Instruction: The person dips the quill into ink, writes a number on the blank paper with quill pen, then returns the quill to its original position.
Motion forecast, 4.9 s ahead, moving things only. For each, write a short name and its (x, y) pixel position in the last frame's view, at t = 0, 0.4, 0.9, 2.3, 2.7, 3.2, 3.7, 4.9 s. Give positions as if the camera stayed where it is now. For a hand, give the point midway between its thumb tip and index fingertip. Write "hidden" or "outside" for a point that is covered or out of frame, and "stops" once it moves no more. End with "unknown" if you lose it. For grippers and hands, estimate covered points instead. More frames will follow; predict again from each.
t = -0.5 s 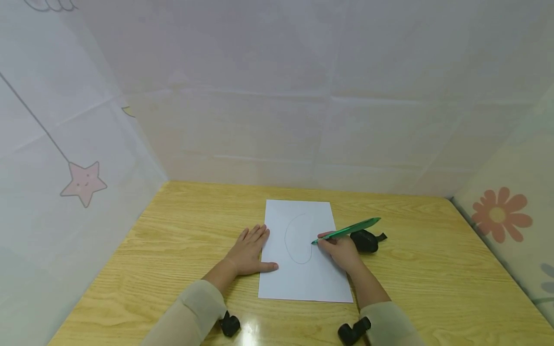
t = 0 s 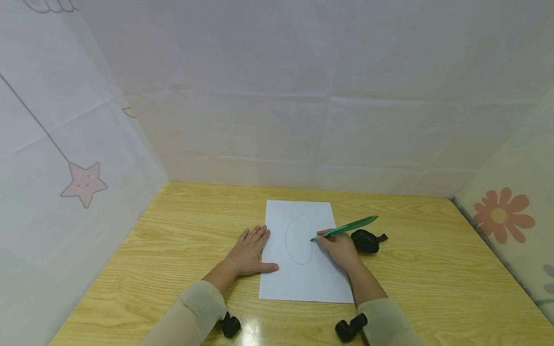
green feather quill pen: (346, 228) (345, 226) (343, 224) (335, 219) (333, 219) (330, 219) (328, 219) (324, 224)
right hand: (324, 238) (323, 236) (320, 234) (314, 230) (311, 229) (309, 229) (308, 229) (303, 233)

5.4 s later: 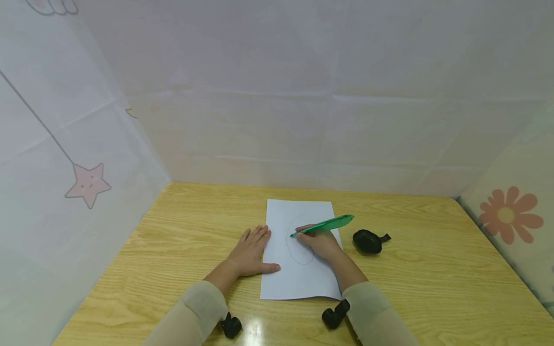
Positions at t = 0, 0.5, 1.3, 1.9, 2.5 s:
green feather quill pen: (325, 225) (323, 226) (322, 227) (325, 228) (348, 228)
right hand: (302, 235) (300, 236) (299, 238) (301, 235) (320, 231)

